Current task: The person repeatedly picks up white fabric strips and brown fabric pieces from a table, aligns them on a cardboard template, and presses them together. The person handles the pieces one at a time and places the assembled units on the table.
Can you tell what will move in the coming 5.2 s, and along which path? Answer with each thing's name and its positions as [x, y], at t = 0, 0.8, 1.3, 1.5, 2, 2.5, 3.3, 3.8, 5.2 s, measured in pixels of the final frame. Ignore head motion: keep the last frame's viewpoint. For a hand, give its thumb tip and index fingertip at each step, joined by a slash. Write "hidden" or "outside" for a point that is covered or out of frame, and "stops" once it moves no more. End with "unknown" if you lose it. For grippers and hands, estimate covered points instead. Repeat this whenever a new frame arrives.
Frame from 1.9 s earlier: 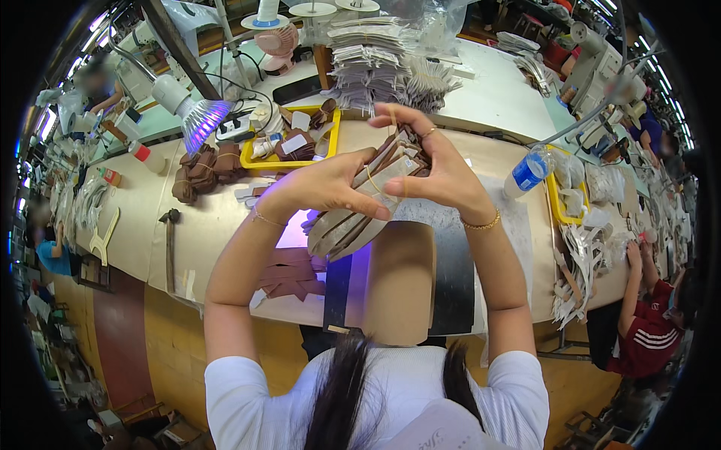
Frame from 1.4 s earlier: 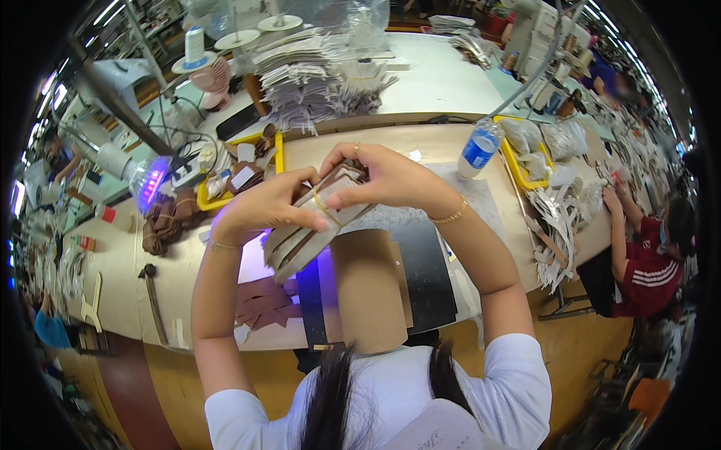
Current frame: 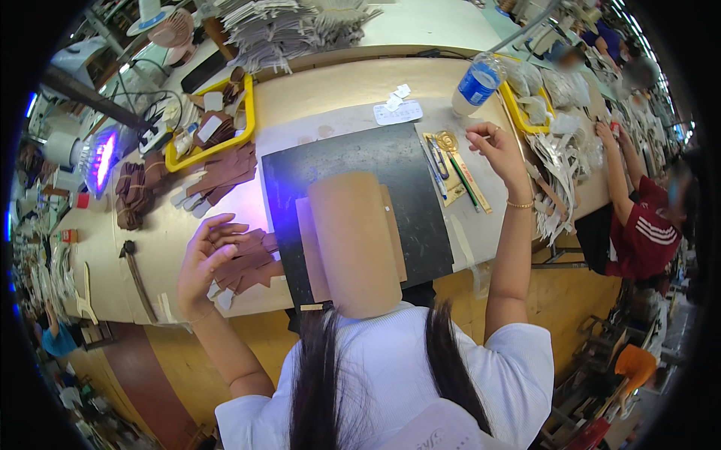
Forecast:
bundle of white fabric strips: hidden hidden [351, 12] [351, 12] [348, 9] outside [410, 3] [470, 120] [456, 173]
yellow rubber band: hidden hidden hidden hidden hidden hidden hidden [440, 97] [514, 142]
left hand: [235, 247]/[232, 215] [327, 219]/[325, 191] [390, 237]/[394, 229] [388, 237]/[387, 230] [383, 229]/[385, 220] [389, 224]/[387, 222] [363, 177]/[360, 150] [391, 74]/[433, 108] [436, 125]/[469, 173]
right hand: [470, 135]/[467, 132] [350, 97]/[350, 90] [314, 27]/outside [303, 29]/[327, 6] [316, 22]/[325, 14] outside [385, 13]/outside [462, 63]/[487, 31] [560, 81]/[548, 82]

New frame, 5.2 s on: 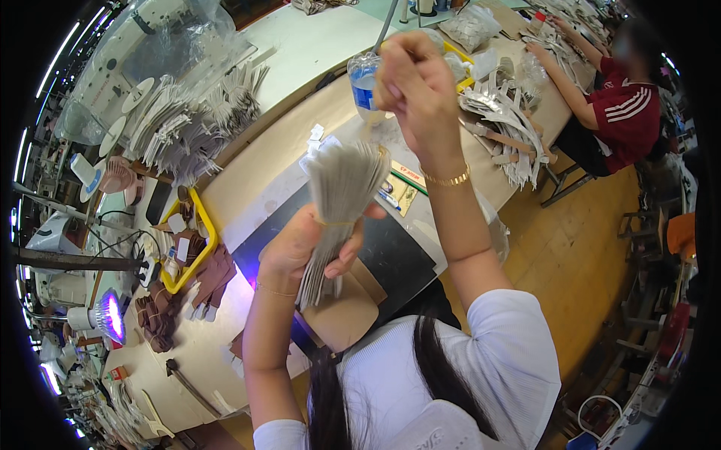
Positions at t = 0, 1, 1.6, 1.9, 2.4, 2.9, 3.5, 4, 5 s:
bundle of white fabric strips: [335, 219] [320, 215] [313, 176] [367, 169] [444, 165] [444, 158] [446, 158] [433, 168] [400, 193]
yellow rubber band: [381, 150] [373, 128] hidden hidden hidden hidden hidden hidden hidden
left hand: [295, 190]/[369, 198] [313, 177]/[343, 176] [332, 181]/[314, 161] [344, 213]/[310, 170] [320, 249]/[278, 201] [323, 247]/[284, 199] [321, 248]/[293, 202] [226, 280]/[209, 250] [194, 310]/[193, 314]
right hand: [387, 52]/[382, 61] [372, 119]/[375, 120] [326, 203]/[315, 167] [384, 188]/[372, 161] [442, 186]/[434, 156] [425, 180]/[422, 149] [425, 174]/[419, 149] [451, 168]/[450, 152] [468, 180]/[471, 175]

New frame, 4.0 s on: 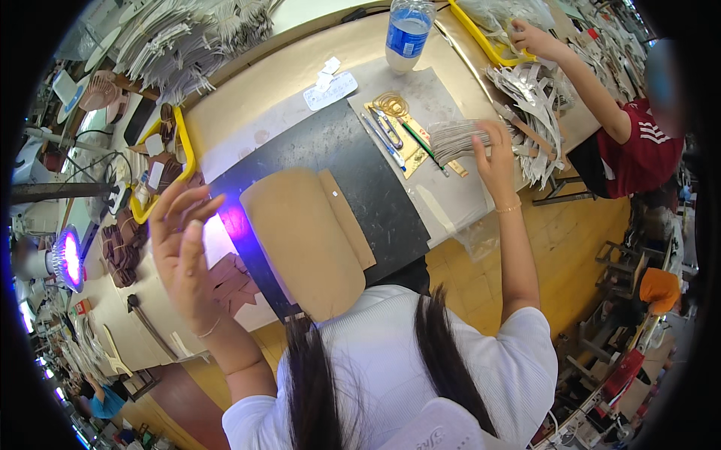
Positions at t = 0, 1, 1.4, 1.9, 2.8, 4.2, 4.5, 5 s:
brown strip with white tab: hidden [182, 220] [165, 227] [325, 258] [314, 262] [315, 257] [310, 257] [316, 260]
white fabric strip: hidden [488, 146] [451, 136] [381, 209] [314, 264] [319, 264] [312, 267] [318, 266]
left hand: [194, 225]/[179, 183] [161, 243]/[160, 246] [143, 242]/[138, 235] [270, 272]/[275, 259] [276, 277]/[279, 258] [279, 273]/[259, 259] [266, 280]/[248, 263] [275, 275]/[254, 257]
right hand: [469, 142]/[473, 125] [483, 160]/[487, 155] [455, 142]/[454, 136] [374, 199]/[377, 189] [307, 262]/[318, 259] [331, 260]/[345, 249] [332, 265]/[345, 253] [330, 255]/[352, 251]

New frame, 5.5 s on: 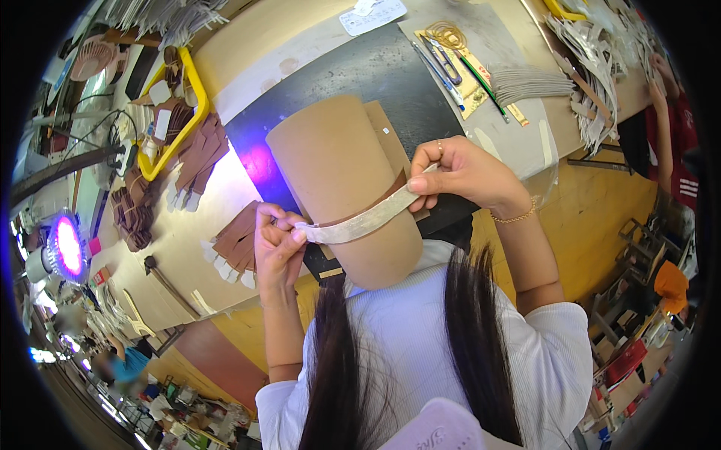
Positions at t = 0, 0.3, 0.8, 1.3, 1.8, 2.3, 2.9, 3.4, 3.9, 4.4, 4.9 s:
brown strip with white tab: [360, 215] [357, 217] [360, 215] [360, 215] [362, 206] [347, 214] [364, 234] [293, 95] [298, 102] stops
white fabric strip: [368, 222] [365, 223] [366, 223] [365, 223] [366, 215] [350, 222] [365, 230] [291, 91] [297, 98] stops
left hand: [302, 233]/[280, 213] [301, 234]/[278, 216] [305, 232]/[282, 214] [305, 232]/[284, 216] [304, 238]/[285, 222] [309, 237]/[287, 221] [300, 246]/[296, 237] [233, 128]/[234, 114] [212, 152]/[208, 144] [191, 183]/[190, 178] [202, 175]/[200, 169]
right hand: [410, 183]/[417, 187] [397, 183]/[403, 189] [401, 180]/[398, 186] [400, 189]/[398, 175] [457, 212]/[432, 126] [384, 297]/[345, 217] [470, 113]/[457, 83] [515, 105]/[515, 97] [515, 104]/[520, 97] [519, 104]/[524, 98] [526, 106]/[528, 101]

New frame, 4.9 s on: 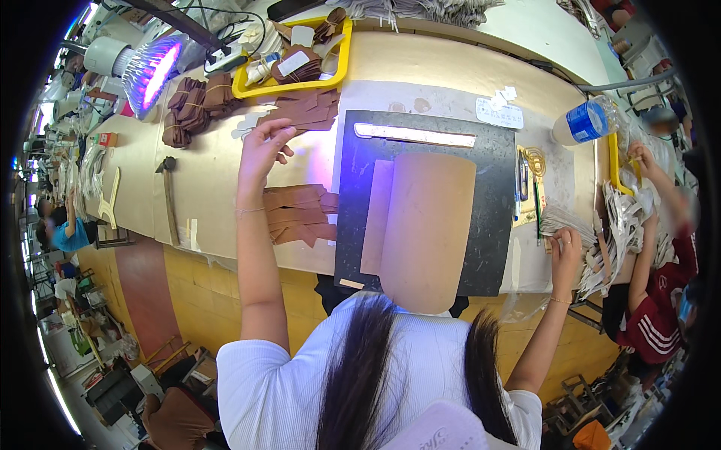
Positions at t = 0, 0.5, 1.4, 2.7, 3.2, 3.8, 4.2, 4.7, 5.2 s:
brown strip with white tab: hidden [288, 131] [285, 118] [438, 242] [433, 242] [437, 242] [434, 240] [434, 240] [421, 237]
white fabric strip: hidden [582, 232] [570, 239] [437, 255] [433, 252] stops
left hand: [293, 131]/[290, 124] [252, 130]/[250, 124] [247, 117]/[239, 118] [383, 221]/[400, 223] [395, 246]/[403, 223] [390, 242]/[396, 226] [388, 239]/[392, 224] [383, 237]/[377, 216] [366, 231]/[356, 208]
right hand: [555, 240]/[560, 237] [581, 239]/[582, 234] [583, 224]/[584, 219] [442, 255]/[449, 255] [435, 251]/[445, 251] [450, 254]/[455, 251] [448, 248]/[456, 250] [451, 256]/[470, 252] [470, 250]/[473, 252]

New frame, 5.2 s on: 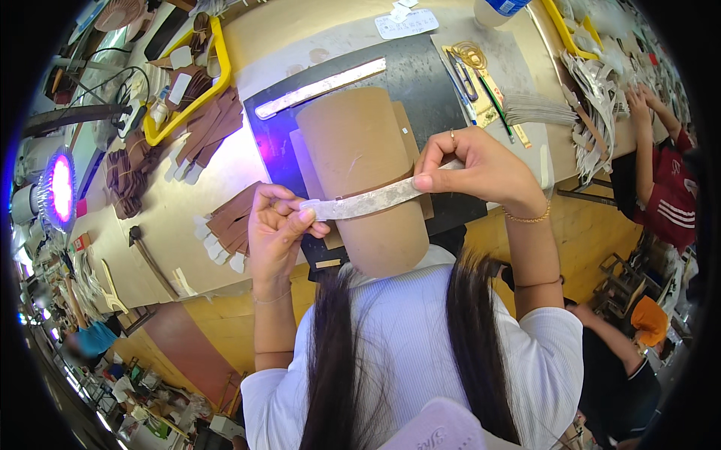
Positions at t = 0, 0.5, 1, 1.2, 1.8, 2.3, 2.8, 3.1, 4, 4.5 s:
brown strip with white tab: [372, 189] [369, 194] [368, 195] [373, 182] [370, 158] [376, 167] [376, 170] stops
white fabric strip: [380, 199] [375, 202] [374, 201] [384, 179] [385, 144] [380, 169] [382, 172] [382, 168] [380, 173] [380, 174]
left hand: [306, 210]/[287, 193] [310, 208]/[294, 189] [318, 207]/[305, 188] [332, 196]/[321, 175] [340, 180]/[328, 156] [339, 185]/[328, 165] [335, 190]/[325, 168] [335, 189]/[325, 166] [339, 189]/[327, 167] [333, 191]/[323, 168]
right hand: [417, 186]/[427, 183] [420, 175]/[422, 180] [420, 168]/[426, 173] [432, 156]/[429, 160] [423, 136]/[411, 143] [408, 154]/[391, 166] [425, 155]/[403, 157] [430, 152]/[408, 152] [428, 156]/[411, 158] [431, 147]/[418, 152]

